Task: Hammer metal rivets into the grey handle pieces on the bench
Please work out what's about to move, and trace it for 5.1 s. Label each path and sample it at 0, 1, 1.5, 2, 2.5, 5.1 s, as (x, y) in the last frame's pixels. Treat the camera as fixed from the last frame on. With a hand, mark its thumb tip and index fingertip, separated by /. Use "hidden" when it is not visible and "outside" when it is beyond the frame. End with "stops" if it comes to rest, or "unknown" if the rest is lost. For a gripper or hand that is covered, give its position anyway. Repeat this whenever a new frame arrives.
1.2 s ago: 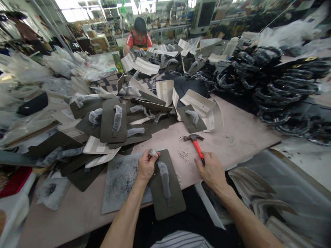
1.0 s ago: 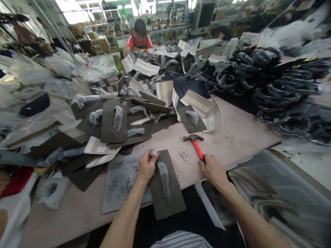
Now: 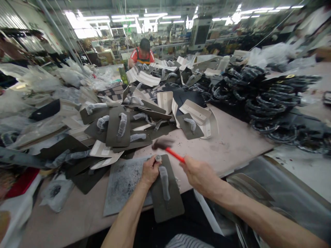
claw hammer with red and black handle: (182, 161) (194, 164) (194, 164) (192, 161) (194, 169) (181, 158)
cylindrical metal rivet punch: (158, 160) (141, 149) (151, 151) (154, 154) (156, 155) (146, 155)
dark grey panel with wrapped handle: (166, 187) (156, 185) (165, 183) (167, 184) (167, 184) hidden
left hand: (160, 161)/(162, 160) (146, 146)/(145, 147) (157, 154)/(156, 150) (158, 155)/(157, 153) (159, 157)/(160, 156) (152, 157)/(152, 154)
right hand: (184, 159)/(187, 164) (166, 176)/(163, 173) (159, 175)/(162, 175) (186, 162)/(189, 158) (188, 166)/(189, 168) (113, 131)/(124, 117)

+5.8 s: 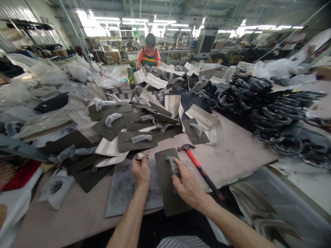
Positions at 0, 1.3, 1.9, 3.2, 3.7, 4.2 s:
cylindrical metal rivet punch: (140, 157) (161, 159) (163, 163) (165, 166) (144, 158) (153, 158)
dark grey panel with wrapped handle: (172, 180) (169, 189) (169, 189) (169, 189) (165, 193) (173, 185)
left hand: (145, 155)/(143, 154) (166, 162)/(164, 161) (166, 166)/(168, 164) (168, 170)/(169, 164) (153, 157)/(151, 157) (160, 160)/(158, 157)
right hand: (176, 176)/(174, 159) (184, 178)/(183, 169) (194, 167)/(193, 169) unknown

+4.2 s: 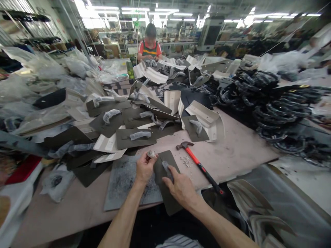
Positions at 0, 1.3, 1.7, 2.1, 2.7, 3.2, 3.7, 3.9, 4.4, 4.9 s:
claw hammer with red and black handle: (199, 165) (197, 169) (189, 161) (199, 150) (188, 159) (188, 159) (189, 155) (202, 154) (188, 162) (202, 150)
cylindrical metal rivet punch: (151, 155) (161, 156) (162, 158) (163, 156) (162, 157) (163, 159) (164, 158) (164, 157) (163, 158) (164, 156)
left hand: (157, 156)/(155, 154) (164, 158)/(164, 155) (164, 159)/(165, 157) (164, 159)/(166, 156) (164, 159)/(166, 156) (164, 159)/(167, 156) (164, 159)/(167, 156) (164, 159)/(167, 157) (164, 159)/(166, 156) (167, 158)/(167, 154)
right hand: (165, 177)/(168, 166) (189, 161)/(189, 164) (187, 163)/(190, 167) (193, 154)/(193, 160) (188, 161)/(191, 167) (187, 161)/(192, 167) (189, 160)/(192, 167) (193, 158)/(194, 164) (188, 165)/(190, 170) (192, 154)/(193, 151)

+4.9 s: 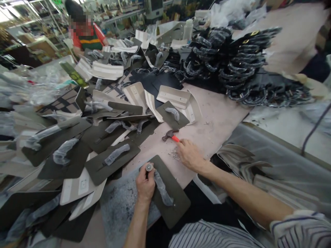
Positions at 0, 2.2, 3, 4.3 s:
claw hammer with red and black handle: (183, 145) (186, 153) stops
cylindrical metal rivet punch: (149, 168) (123, 193) (123, 186) (137, 174)
dark grey panel with wrapped handle: (173, 116) hidden (171, 118) (159, 197)
left hand: (152, 169)/(151, 164) (126, 196)/(125, 189) (127, 184)/(126, 181) (141, 173)/(140, 170)

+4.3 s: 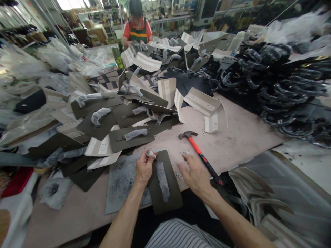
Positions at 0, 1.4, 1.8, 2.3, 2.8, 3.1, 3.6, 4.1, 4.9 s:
claw hammer with red and black handle: (200, 154) (194, 147) (200, 142) (193, 158) (197, 161) (197, 161) (197, 161) (194, 157) (198, 160)
cylindrical metal rivet punch: (150, 154) (156, 156) (157, 156) (156, 156) (152, 154) (126, 149) (152, 154) (155, 155) (155, 154)
dark grey panel with wrapped handle: (164, 182) (164, 182) (164, 182) (164, 182) (164, 184) (161, 171) (169, 187) (171, 186) (169, 184)
left hand: (154, 155)/(153, 152) (158, 159)/(160, 156) (158, 159)/(160, 156) (158, 159)/(160, 157) (154, 153)/(154, 153) (133, 148)/(132, 147) (157, 156)/(156, 154) (159, 157)/(159, 155) (159, 156)/(159, 155)
right hand: (181, 164)/(182, 156) (190, 154)/(193, 161) (195, 152)/(196, 157) (191, 159)/(193, 166) (164, 193)/(160, 190) (167, 171)/(167, 169) (161, 173)/(162, 163) (185, 162)/(187, 153) (162, 194)/(159, 177)

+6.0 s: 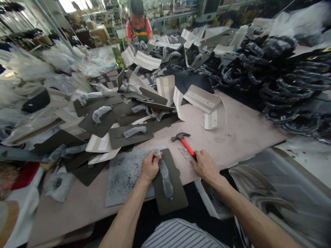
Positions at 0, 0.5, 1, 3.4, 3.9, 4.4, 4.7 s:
claw hammer with red and black handle: (196, 158) (194, 155) (190, 165) (198, 158) stops
cylindrical metal rivet punch: (157, 154) (159, 155) (159, 157) (147, 149) (131, 152) (155, 150) (156, 150)
grey handle panel with cream backing: (215, 116) (215, 116) (215, 116) (221, 116) (165, 168) (167, 177) (168, 182)
left hand: (159, 157)/(162, 153) (160, 158)/(162, 154) (159, 159)/(162, 155) (151, 151)/(150, 151) (137, 151)/(136, 149) (160, 151)/(160, 149) (160, 151)/(160, 150)
right hand: (192, 159)/(193, 154) (188, 159)/(191, 166) (195, 164)/(199, 168) (227, 113)/(226, 114) (164, 196)/(161, 187) (161, 210)/(160, 202) (183, 182)/(180, 181)

